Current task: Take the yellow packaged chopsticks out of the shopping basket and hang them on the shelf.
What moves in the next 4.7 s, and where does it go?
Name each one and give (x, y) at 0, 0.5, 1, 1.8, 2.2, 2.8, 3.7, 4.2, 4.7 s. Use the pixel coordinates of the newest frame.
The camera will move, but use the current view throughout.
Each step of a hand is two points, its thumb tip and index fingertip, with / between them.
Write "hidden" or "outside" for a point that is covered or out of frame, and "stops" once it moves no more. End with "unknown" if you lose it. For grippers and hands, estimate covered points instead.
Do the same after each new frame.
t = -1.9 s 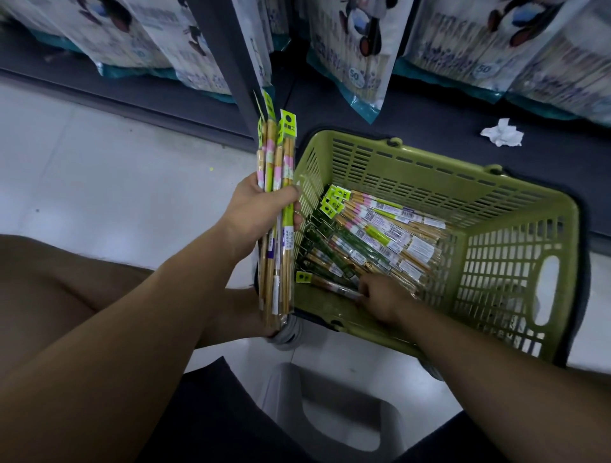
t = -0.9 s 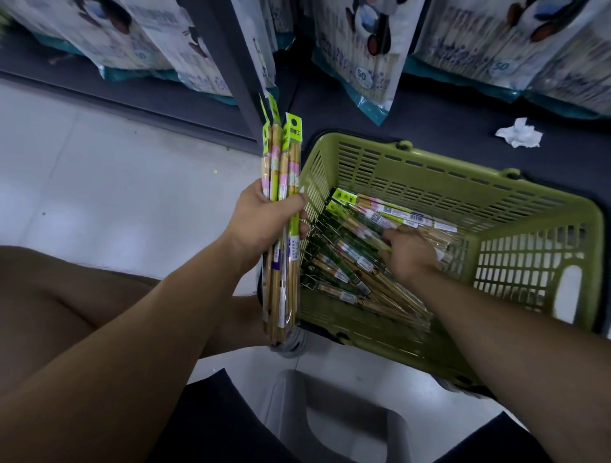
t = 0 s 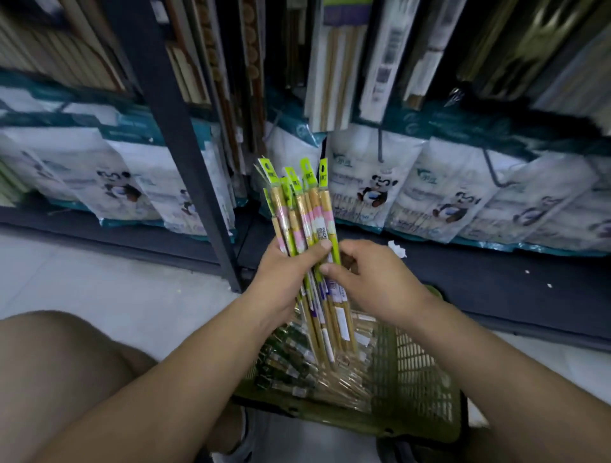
large bundle of yellow-tagged chopstick packs: (315, 263) (372, 130) (401, 49) (391, 52) (387, 60) (388, 64) (371, 68) stops
yellow-tagged chopstick pack: hidden (422, 111) outside outside outside outside outside outside hidden
yellow-tagged chopstick pack: hidden hidden (432, 45) (420, 54) (417, 59) (425, 56) outside (532, 8) outside
left hand: (326, 245)/(319, 231) (411, 106)/(388, 84) (450, 12)/outside (442, 15)/outside (433, 30)/outside (445, 34)/outside (412, 36)/(396, 13) stops
right hand: (322, 263)/(335, 274) (410, 101)/(418, 120) outside outside outside outside outside outside outside

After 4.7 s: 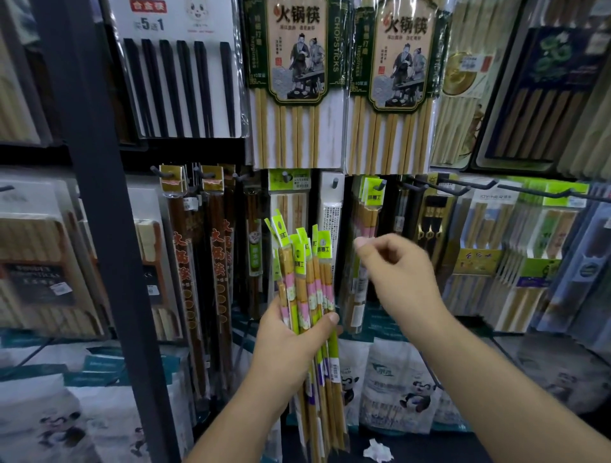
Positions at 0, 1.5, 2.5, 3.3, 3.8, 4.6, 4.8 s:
yellow-tagged chopstick pack: (331, 339) (367, 261) (362, 263) hidden hidden hidden hidden
yellow-tagged chopstick pack: hidden hidden (384, 292) (366, 260) (363, 261) (363, 261) hidden
yellow-tagged chopstick pack: hidden hidden hidden hidden (335, 344) (377, 292) (376, 286)
left hand: (335, 314)/(320, 296) (326, 316)/(315, 301) (324, 314)/(321, 310) (323, 320)/(320, 313) (330, 316)/(330, 300) (325, 316)/(323, 303) (324, 316)/(323, 301)
right hand: (357, 238)/(360, 251) (382, 204)/(382, 226) (390, 191)/(375, 215) (384, 201)/(382, 222) (332, 257)/(326, 270) (388, 194)/(378, 218) (386, 196)/(377, 221)

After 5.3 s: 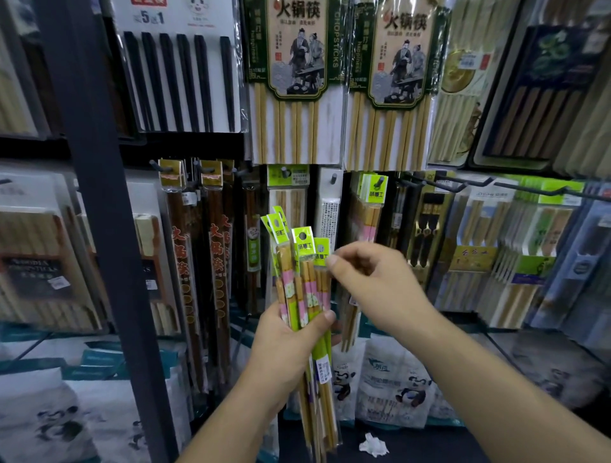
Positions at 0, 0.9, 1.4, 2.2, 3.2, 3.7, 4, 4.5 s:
yellow-tagged chopstick pack: (325, 339) (375, 288) (364, 263) (364, 263) hidden hidden hidden hidden
yellow-tagged chopstick pack: hidden (315, 337) (326, 334) (381, 295) (374, 274) (365, 257) hidden hidden
yellow-tagged chopstick pack: hidden hidden hidden hidden hidden (328, 353) (354, 304) (371, 274)
left hand: (329, 311)/(325, 301) (325, 313)/(317, 311) (342, 320)/(325, 312) (323, 302)/(328, 305) (323, 305)/(326, 297) (346, 315)/(335, 307) (323, 302)/(321, 307) (324, 307)/(321, 312)
right hand: (327, 256)/(326, 265) (386, 193)/(375, 215) (360, 228)/(360, 242) (387, 193)/(373, 211) (384, 202)/(381, 235) (325, 270)/(324, 279) (362, 222)/(353, 229) (387, 184)/(375, 202)

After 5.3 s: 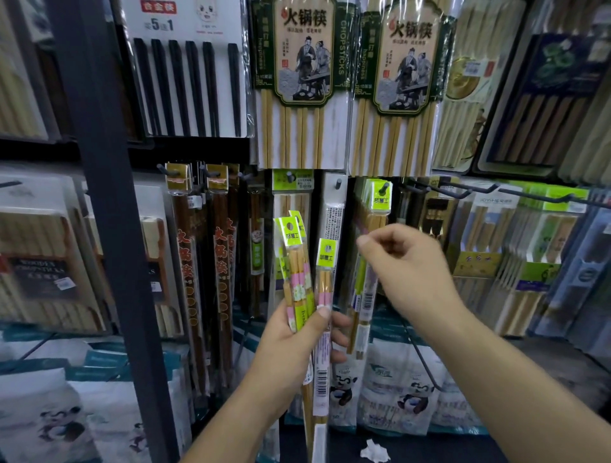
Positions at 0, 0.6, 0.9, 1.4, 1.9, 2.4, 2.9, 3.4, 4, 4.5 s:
yellow-tagged chopstick pack: (323, 344) (346, 311) (375, 281) (376, 286) (371, 271) hidden hidden hidden hidden hidden
yellow-tagged chopstick pack: hidden hidden hidden hidden (323, 319) (331, 314) (380, 298) (374, 277) (368, 273) hidden
yellow-tagged chopstick pack: hidden hidden hidden hidden hidden hidden hidden (312, 335) (326, 327) (370, 296)
left hand: (326, 306)/(327, 299) (320, 305)/(330, 297) (317, 304)/(315, 290) (323, 308)/(324, 310) (329, 310)/(333, 312) (332, 308)/(336, 304) (323, 304)/(324, 310) (316, 300)/(322, 308) (326, 302)/(335, 298) (318, 305)/(327, 304)
right hand: (360, 236)/(359, 243) (356, 231)/(348, 244) (391, 191)/(380, 213) (390, 200)/(381, 222) (340, 246)/(336, 253) (347, 235)/(339, 249) (391, 195)/(381, 221) (389, 207)/(389, 231) (353, 240)/(341, 254) (393, 200)/(383, 220)

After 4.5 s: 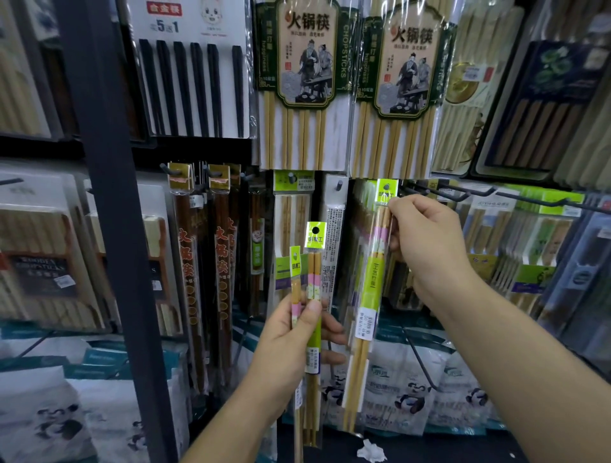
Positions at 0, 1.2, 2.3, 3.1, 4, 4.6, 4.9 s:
large bundle of yellow-tagged chopstick packs: (306, 336) (302, 349) (308, 352) hidden hidden hidden hidden
yellow-tagged chopstick pack: (313, 329) (358, 302) (372, 286) hidden hidden hidden hidden
yellow-tagged chopstick pack: (297, 348) (302, 349) (308, 352) (370, 277) (376, 263) (367, 260) (366, 259)
left hand: (318, 304)/(327, 304) (320, 305)/(337, 303) (314, 307)/(328, 321) (378, 258)/(388, 255) (391, 246)/(374, 219) (368, 217)/(356, 209) (368, 215)/(354, 209)
right hand: (393, 202)/(383, 221) (375, 218)/(360, 234) (386, 210)/(382, 240) (395, 201)/(389, 214) (385, 232)/(387, 223) (378, 238)/(370, 216) (377, 236)/(367, 217)

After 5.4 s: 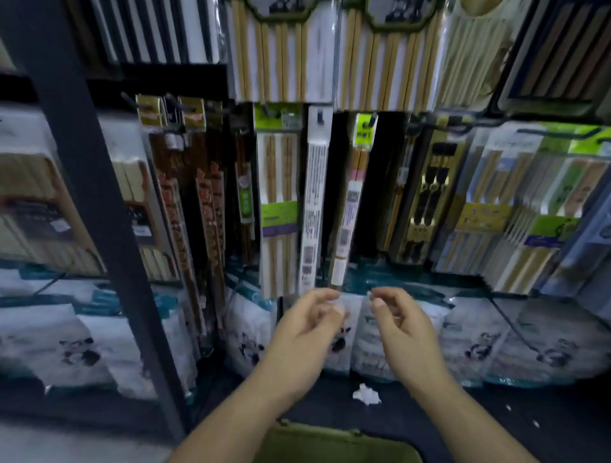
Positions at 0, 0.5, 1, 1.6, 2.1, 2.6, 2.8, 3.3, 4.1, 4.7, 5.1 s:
green plastic shopping basket: (334, 451) outside outside outside outside outside outside outside outside stops
left hand: (344, 304)/(346, 294) (211, 460)/outside outside outside outside outside outside outside outside outside (250, 462)/outside
right hand: (373, 298)/(367, 290) outside outside outside outside outside outside outside outside outside outside

